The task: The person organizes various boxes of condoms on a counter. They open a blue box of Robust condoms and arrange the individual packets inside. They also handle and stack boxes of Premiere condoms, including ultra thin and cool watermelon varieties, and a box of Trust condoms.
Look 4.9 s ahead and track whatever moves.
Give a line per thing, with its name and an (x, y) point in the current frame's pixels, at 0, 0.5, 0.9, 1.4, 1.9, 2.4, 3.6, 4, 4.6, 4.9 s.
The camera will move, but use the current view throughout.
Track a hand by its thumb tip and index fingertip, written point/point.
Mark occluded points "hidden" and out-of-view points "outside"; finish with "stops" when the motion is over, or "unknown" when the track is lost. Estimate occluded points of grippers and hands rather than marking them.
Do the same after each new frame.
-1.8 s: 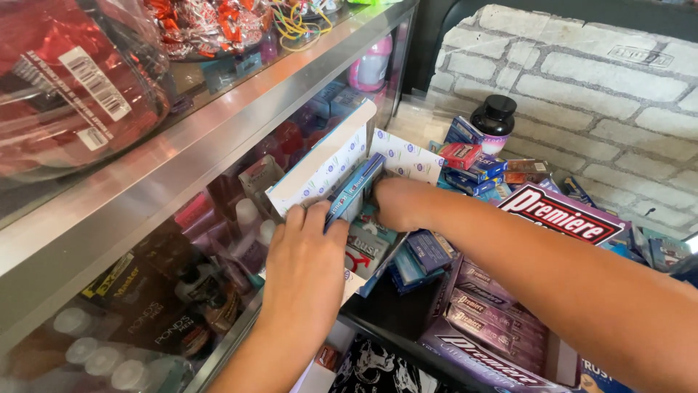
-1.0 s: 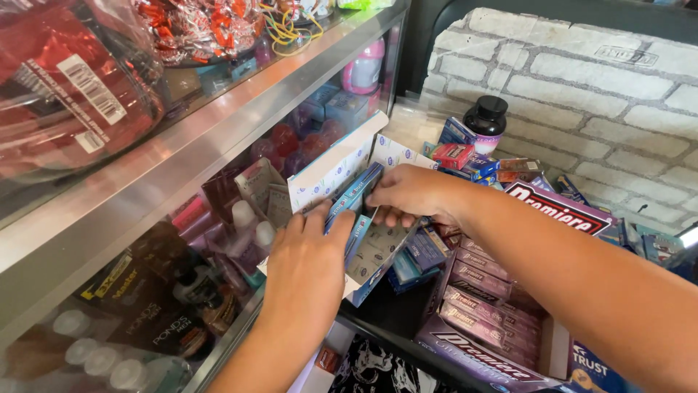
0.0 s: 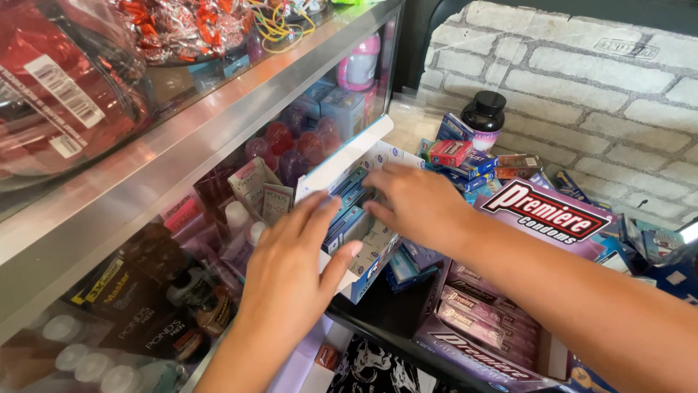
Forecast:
stack of blue Robust packets: (347, 194) (328, 215) (328, 215) hidden hidden hidden hidden hidden hidden hidden
left hand: (355, 246)/(333, 204) (281, 249)/(301, 200) (292, 251)/(319, 193) (347, 196)/(333, 169) (361, 230)/(358, 193) (359, 238)/(321, 193) (355, 255)/(348, 237) (356, 263)/(354, 247) (355, 277)/(319, 267) (372, 289)/(351, 264)
right hand: (369, 210)/(370, 190) (401, 187)/(399, 150) (388, 211)/(391, 203) (397, 204)/(394, 193) (397, 210)/(394, 196) (393, 210)/(421, 122) (404, 227)/(377, 200) (398, 219)/(376, 192) (399, 208)/(406, 178) (396, 212)/(394, 178)

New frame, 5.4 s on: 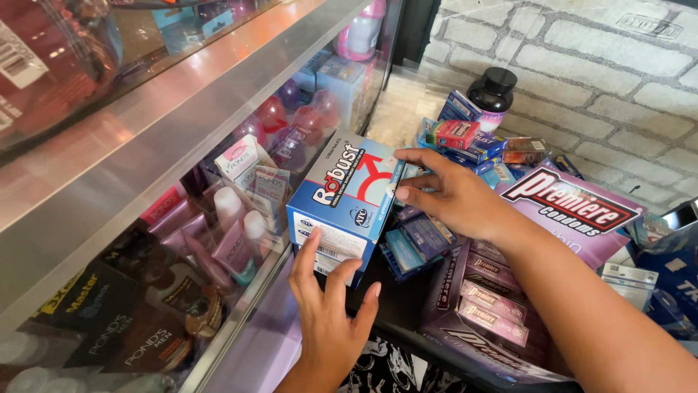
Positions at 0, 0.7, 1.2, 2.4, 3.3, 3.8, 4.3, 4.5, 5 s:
left hand: (375, 288)/(356, 261) (461, 313)/(454, 282) (524, 331)/(524, 292) (533, 353)/(544, 314) outside outside outside outside outside
right hand: (400, 196)/(394, 158) (589, 218)/(575, 162) (561, 314)/(569, 285) (570, 365)/(583, 323) outside outside outside outside outside

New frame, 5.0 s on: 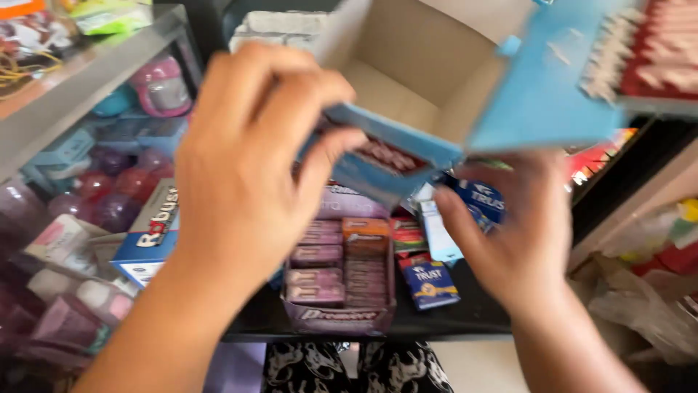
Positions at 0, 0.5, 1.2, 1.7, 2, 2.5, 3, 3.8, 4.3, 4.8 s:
light blue Premiere Air carton: (414, 98) (230, 63) (213, 110) (207, 117) stops
left hand: (352, 137)/(335, 109) (198, 75)/(181, 49) (174, 110)/(178, 103) (246, 123)/(237, 99) (300, 141)/(294, 125) (327, 151)/(324, 147) (336, 155)/(331, 148) (343, 172)/(348, 141) (334, 150)/(327, 134) (333, 157)/(320, 127)
right hand: (442, 196)/(503, 140) (262, 93)/(277, 53) (228, 123)/(235, 80) (289, 112)/(284, 78) (332, 129)/(329, 93) (360, 147)/(356, 121) (376, 160)/(358, 124) (368, 139)/(367, 115) (365, 124)/(363, 112) (348, 132)/(344, 124)

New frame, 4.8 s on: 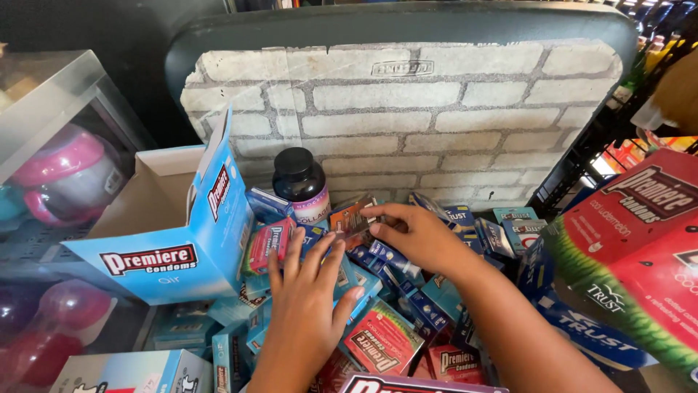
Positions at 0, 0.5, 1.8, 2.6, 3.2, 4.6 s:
orange and brown Premiere condom pack: (356, 219) (372, 211) (436, 324) (438, 348) (434, 355) (444, 350)
left hand: (359, 289)/(337, 243) (347, 293)/(335, 249) (387, 379)/(409, 337) (382, 389)/(393, 360) outside/(383, 357) outside/(393, 369)
right hand: (373, 232)/(364, 215) (402, 243)/(389, 211) outside/(476, 328) (477, 388)/(479, 324) (478, 386)/(487, 342) (475, 386)/(481, 342)

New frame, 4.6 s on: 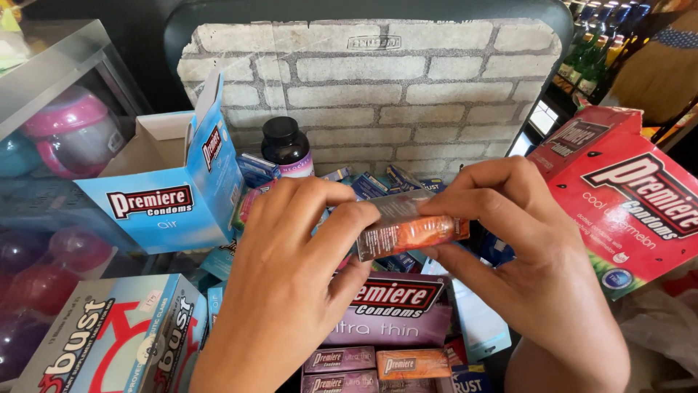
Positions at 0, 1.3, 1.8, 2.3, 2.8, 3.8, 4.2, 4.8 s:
orange and brown Premiere condom pack: (409, 226) (407, 224) (406, 226) (403, 222) (408, 211) (391, 195) (421, 216) (434, 235)
left hand: (366, 270)/(366, 216) (355, 250)/(362, 200) (359, 255)/(355, 207) (367, 253)/(364, 203) (388, 267)/(350, 168) (366, 239)/(313, 175) (378, 270)/(328, 161) (405, 322)/(365, 169)
right hand: (431, 248)/(434, 205) (427, 256)/(421, 202) (435, 250)/(430, 197) (420, 246)/(434, 200) (458, 206)/(485, 193) (431, 229)/(453, 178) (433, 225)/(459, 183) (428, 226)/(466, 190)

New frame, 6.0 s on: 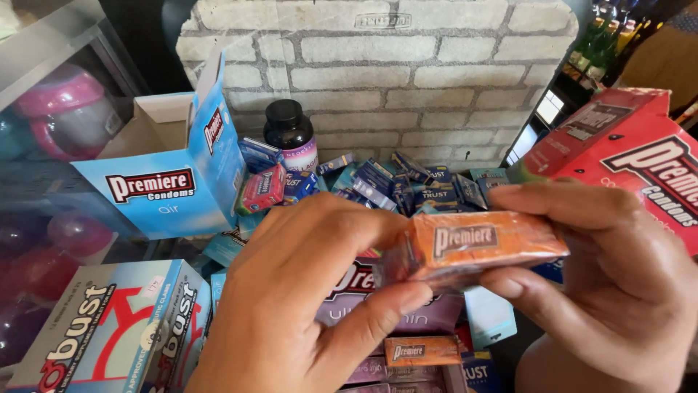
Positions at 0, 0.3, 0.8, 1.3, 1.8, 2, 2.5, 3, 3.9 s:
orange and brown Premiere condom pack: (474, 247) (529, 295) (441, 343) (454, 354) (437, 351) (429, 356) (425, 360) (426, 364) (424, 377)
purple Premiere Ultra Thin display box: (387, 355) (387, 355) (387, 355) (387, 355) (387, 355) (387, 355) (387, 355) (387, 355) (361, 385)
left hand: (420, 289)/(396, 235) (473, 362)/(438, 278) (418, 387)/(384, 333) outside/(396, 342) (406, 391)/(392, 337) (396, 386)/(397, 337) (397, 389)/(392, 363) (409, 392)/(393, 365) (340, 310)/(346, 287)
right hand: (498, 274)/(527, 191) (555, 326)/(565, 219) (454, 368)/(450, 307) outside/(482, 333) (444, 387)/(473, 344) (441, 389)/(458, 353) (441, 388)/(440, 359) (440, 392)/(440, 358) (440, 343)/(453, 327)

